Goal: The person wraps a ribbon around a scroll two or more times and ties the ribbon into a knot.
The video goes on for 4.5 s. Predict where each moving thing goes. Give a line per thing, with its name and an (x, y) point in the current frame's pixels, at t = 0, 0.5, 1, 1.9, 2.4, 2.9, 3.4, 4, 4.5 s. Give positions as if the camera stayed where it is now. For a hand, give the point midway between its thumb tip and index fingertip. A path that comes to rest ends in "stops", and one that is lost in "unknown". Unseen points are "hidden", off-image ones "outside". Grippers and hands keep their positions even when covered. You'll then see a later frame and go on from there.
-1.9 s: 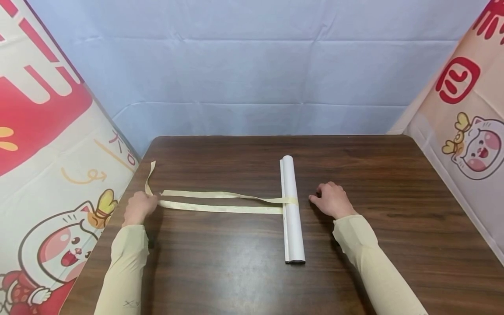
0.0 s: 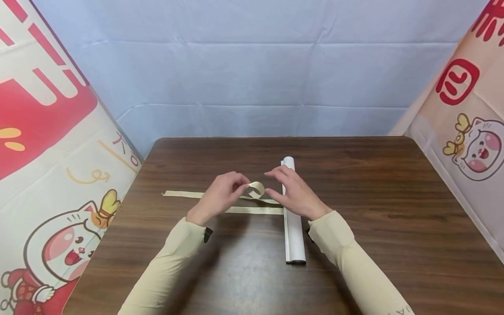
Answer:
pale yellow ribbon: (256, 210) (260, 210) (265, 209) (274, 201) (279, 200) (285, 200) (289, 203) stops
left hand: (254, 187) (266, 193) (255, 195) (219, 197) (212, 199) (204, 195) (200, 192) (194, 192) (190, 193)
right hand: (272, 184) (273, 192) (284, 184) (329, 166) (356, 161) (392, 156) (422, 153) (438, 159) unknown

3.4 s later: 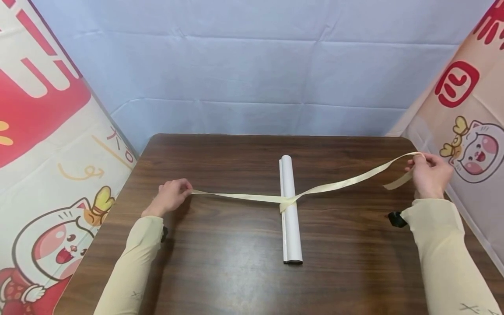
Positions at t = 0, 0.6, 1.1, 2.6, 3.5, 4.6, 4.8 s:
left hand: (197, 190) (191, 190) (187, 191) (191, 182) (271, 188) (292, 196) (293, 197)
right hand: (421, 155) (436, 161) unknown

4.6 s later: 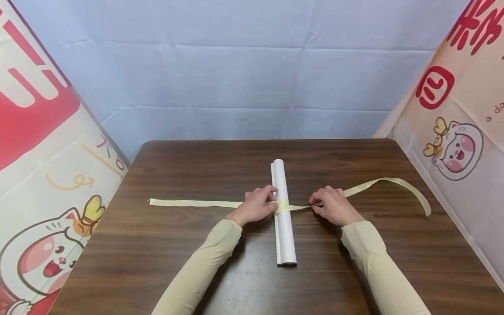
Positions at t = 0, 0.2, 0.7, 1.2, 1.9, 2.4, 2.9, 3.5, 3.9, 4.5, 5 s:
right hand: (318, 206) (318, 204) (314, 189) (308, 181) (298, 186) (290, 193) (290, 205) (290, 204) (291, 202) (292, 204) (290, 209)

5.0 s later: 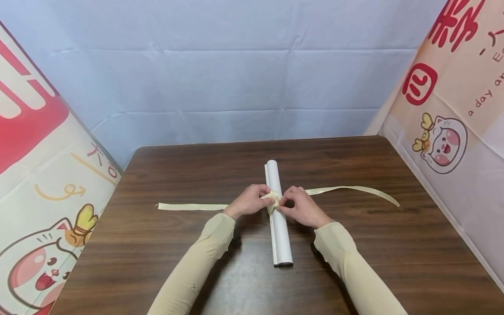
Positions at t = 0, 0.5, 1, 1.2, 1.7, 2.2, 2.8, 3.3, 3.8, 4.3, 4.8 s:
left hand: (279, 199) (278, 201) (272, 204) (270, 204) (266, 202) (260, 202) (254, 203) (249, 202) (243, 202) (237, 202) (229, 204)
right hand: (285, 209) (291, 210) (298, 206) (302, 201) (306, 192) (322, 208) (337, 200) (358, 186) (365, 184) (380, 173) (384, 182)

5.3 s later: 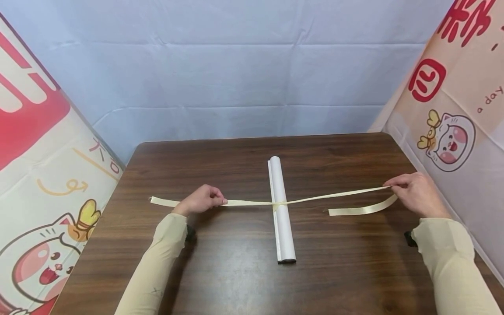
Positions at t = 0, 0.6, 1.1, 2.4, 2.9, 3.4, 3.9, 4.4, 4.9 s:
left hand: (231, 203) (228, 204) (225, 206) (217, 205) (201, 201) (205, 197) (232, 195) (257, 202) (261, 206)
right hand: (394, 185) (391, 195) (392, 197) (417, 189) (424, 183) (409, 190) (360, 183) (311, 193) (301, 200)

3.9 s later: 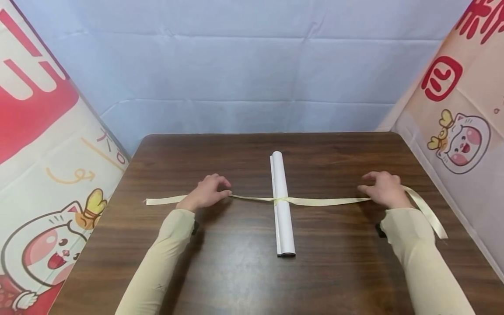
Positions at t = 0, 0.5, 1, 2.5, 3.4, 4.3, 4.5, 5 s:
left hand: (236, 190) (261, 198) (265, 202) (268, 218) (281, 208) (282, 198) (282, 198) (281, 191)
right hand: (366, 182) (316, 191) (305, 198) (304, 203) stops

